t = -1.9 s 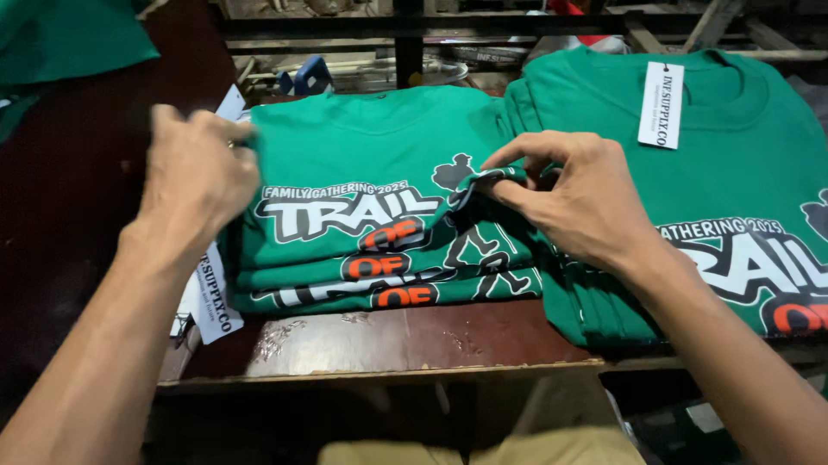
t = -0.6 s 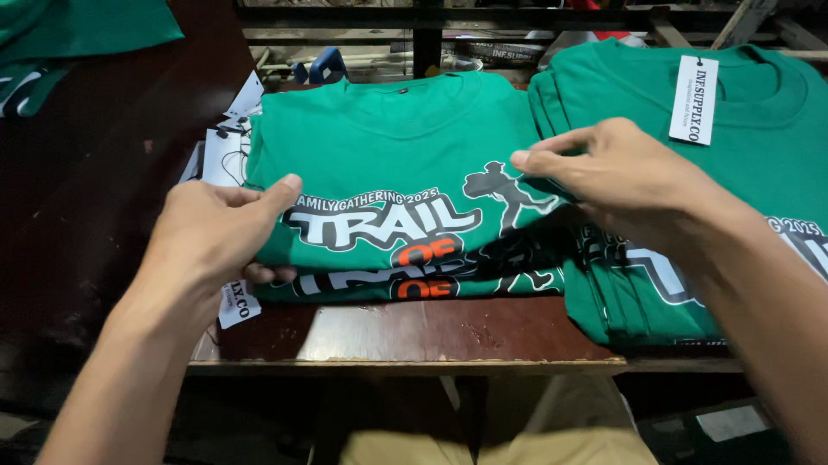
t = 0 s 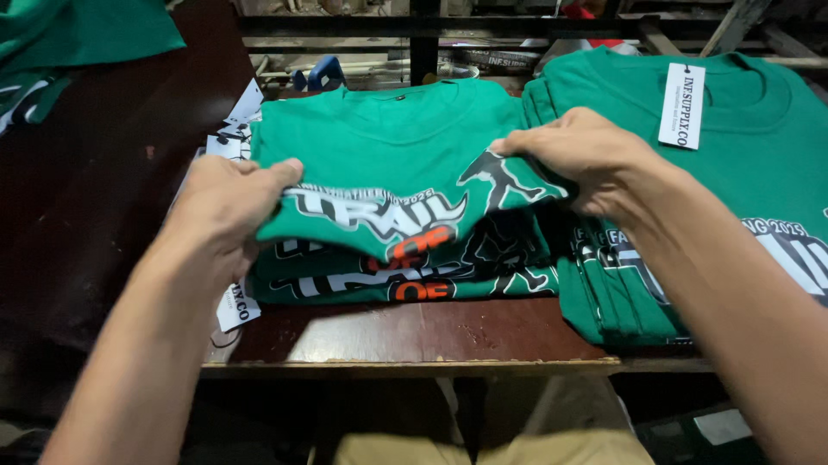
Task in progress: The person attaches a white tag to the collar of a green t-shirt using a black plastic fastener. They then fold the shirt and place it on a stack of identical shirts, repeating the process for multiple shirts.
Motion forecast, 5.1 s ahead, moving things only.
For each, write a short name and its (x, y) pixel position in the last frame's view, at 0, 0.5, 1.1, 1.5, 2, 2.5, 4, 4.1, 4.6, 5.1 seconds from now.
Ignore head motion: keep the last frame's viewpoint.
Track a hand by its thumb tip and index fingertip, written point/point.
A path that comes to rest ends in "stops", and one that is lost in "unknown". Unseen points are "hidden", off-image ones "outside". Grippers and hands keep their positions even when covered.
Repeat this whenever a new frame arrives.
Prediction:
green printed t-shirt: (399, 174) (407, 215) (413, 227) (411, 222) (415, 224) (415, 228) (412, 252) stops
left hand: (308, 170)/(290, 180) (292, 162)/(258, 179) (276, 123)/(257, 124) (280, 104)/(255, 110) (293, 129)/(249, 163) (309, 186)/(213, 134) (349, 129)/(326, 105) (353, 152)/(315, 125) (406, 182)/(394, 141) (380, 170)/(357, 149)
right hand: (497, 153)/(507, 163) (506, 137)/(536, 137) (502, 111)/(543, 110) (550, 136)/(551, 137) (510, 132)/(529, 172) (529, 176)/(566, 128) (455, 141)/(465, 106) (459, 156)/(474, 116) (418, 183)/(423, 140) (419, 176)/(452, 124)

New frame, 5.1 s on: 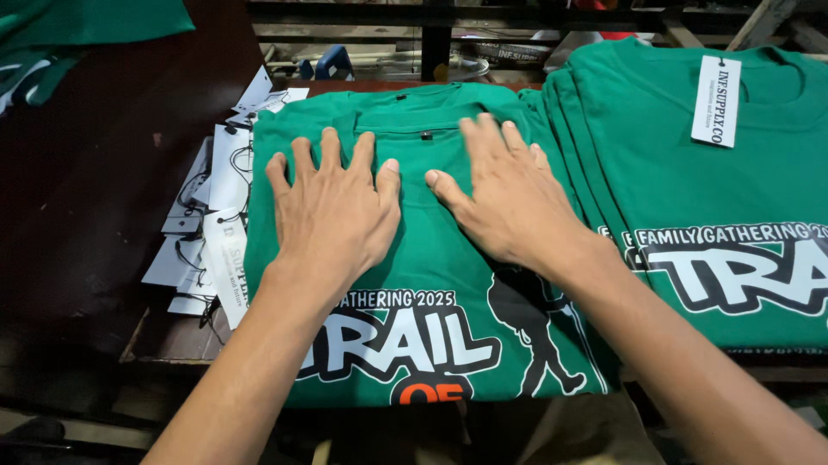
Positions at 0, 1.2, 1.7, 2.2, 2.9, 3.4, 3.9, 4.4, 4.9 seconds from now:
white hang tag with black string: hidden (252, 101) (354, 143) (401, 213) (422, 232) (419, 236) (415, 246) (415, 247) (424, 244)
left hand: (390, 165)/(367, 144) (238, 116)/(238, 121) (359, 152)/(346, 167) (382, 168)/(384, 190) (318, 152)/(310, 186) (358, 158)/(316, 129) (320, 140)/(326, 149) (397, 149)/(390, 164) (426, 200)/(369, 95)
right hand: (431, 173)/(466, 118) (455, 158)/(489, 136) (408, 130)/(406, 148) (397, 154)/(387, 169) (416, 190)/(409, 186) (416, 198)/(404, 189) (424, 188)/(410, 183) (422, 158)/(413, 131) (415, 137)/(437, 146)

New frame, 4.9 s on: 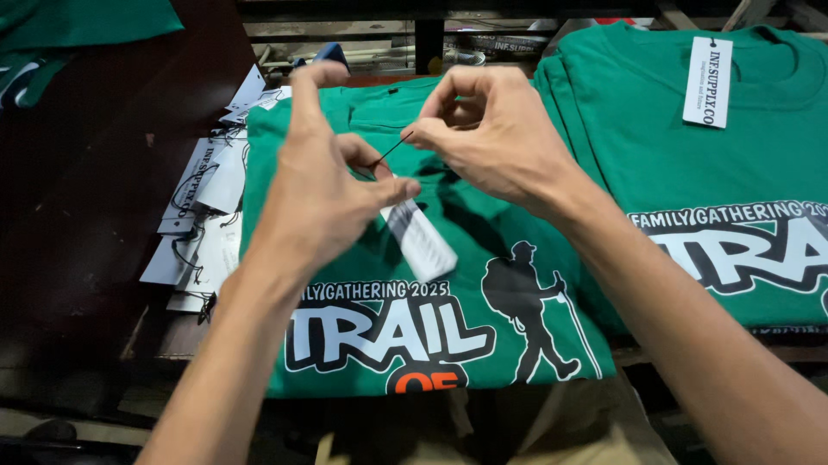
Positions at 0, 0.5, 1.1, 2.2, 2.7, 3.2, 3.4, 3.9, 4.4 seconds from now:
white hang tag with black string: (417, 235) (371, 238) (278, 222) (228, 228) (248, 199) (245, 202) (242, 202) (243, 201) (247, 192)
left hand: (417, 191)/(356, 88) (371, 210)/(336, 117) (309, 208)/(302, 174) (381, 149)/(366, 162) (427, 132)/(438, 130) (413, 141)/(415, 147) (393, 135)/(398, 144) (394, 132)/(391, 139) (404, 130)/(405, 135)
right hand: (404, 128)/(426, 137) (430, 124)/(433, 110) (455, 120)/(452, 128) (445, 129)/(446, 140) (432, 118)/(432, 142) (418, 128)/(430, 154) (413, 117)/(423, 141) (419, 118)/(412, 120) (429, 123)/(422, 122)

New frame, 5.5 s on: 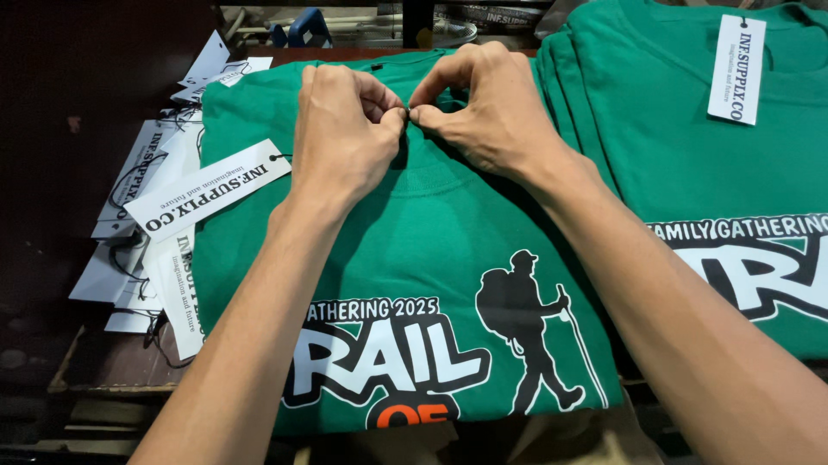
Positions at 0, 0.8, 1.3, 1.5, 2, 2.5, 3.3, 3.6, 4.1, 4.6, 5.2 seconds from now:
left hand: (394, 110)/(399, 122) (399, 111)/(399, 123) (394, 110)/(398, 110) (393, 119)/(399, 120) (395, 119)/(399, 121) (398, 117)/(390, 107) (393, 120)/(389, 120) (387, 118)/(391, 115) (401, 124)/(388, 131) (393, 120)/(384, 120) (399, 113)/(389, 116)

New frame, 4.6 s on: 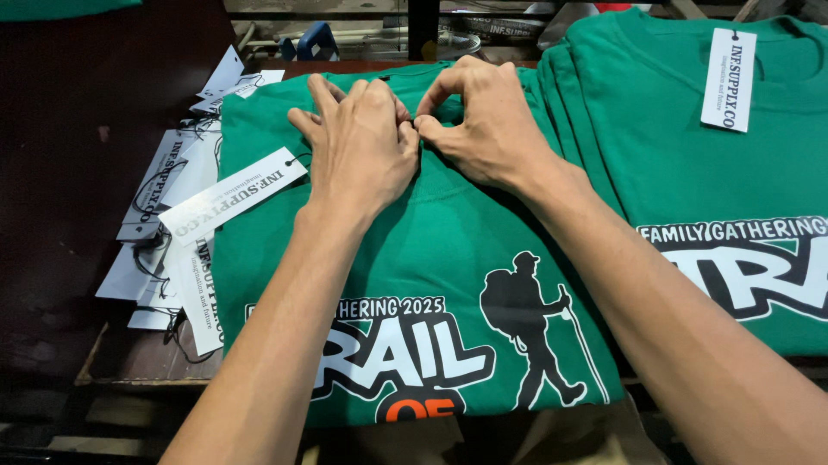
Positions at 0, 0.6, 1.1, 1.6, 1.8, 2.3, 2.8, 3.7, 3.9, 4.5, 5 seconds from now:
left hand: (399, 129)/(392, 129) (406, 123)/(396, 126) (404, 123)/(396, 124) (400, 128)/(395, 130) (403, 126)/(403, 131) (407, 129)/(402, 133) (406, 131)/(399, 132) (415, 138)/(397, 155) (426, 159)/(410, 149) stops
right hand: (421, 121)/(420, 124) (426, 117)/(427, 128) (422, 121)/(421, 120) (420, 119)/(421, 123) (420, 119)/(419, 124) (425, 122)/(419, 125) (422, 121)/(420, 123) (421, 124)/(424, 131) (426, 127)/(424, 131) (441, 121)/(439, 124) (473, 116)/(471, 119)

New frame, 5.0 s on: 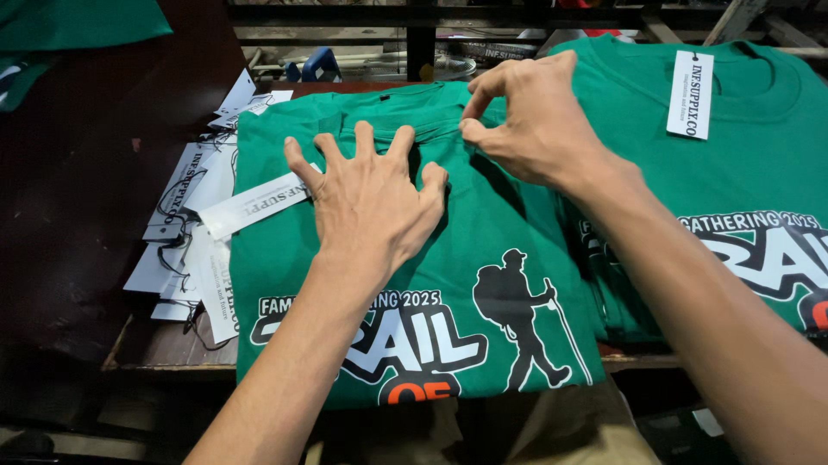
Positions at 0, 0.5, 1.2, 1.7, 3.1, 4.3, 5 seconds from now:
white hang tag with black string: (260, 201) (293, 195) (365, 159) (362, 165) (355, 160) (377, 159) (383, 159)
left hand: (427, 165)/(405, 159) (434, 162)/(367, 106) (326, 164)/(287, 153) (266, 136)/(234, 123) (273, 131)/(224, 150) (297, 133)/(261, 128) (300, 119)/(287, 132)
right hand: (465, 127)/(464, 130) (509, 145)/(515, 143) (568, 155)/(596, 157) (508, 130)/(517, 124) (488, 78)/(496, 106) (498, 107)/(553, 85) (527, 105)/(529, 98)

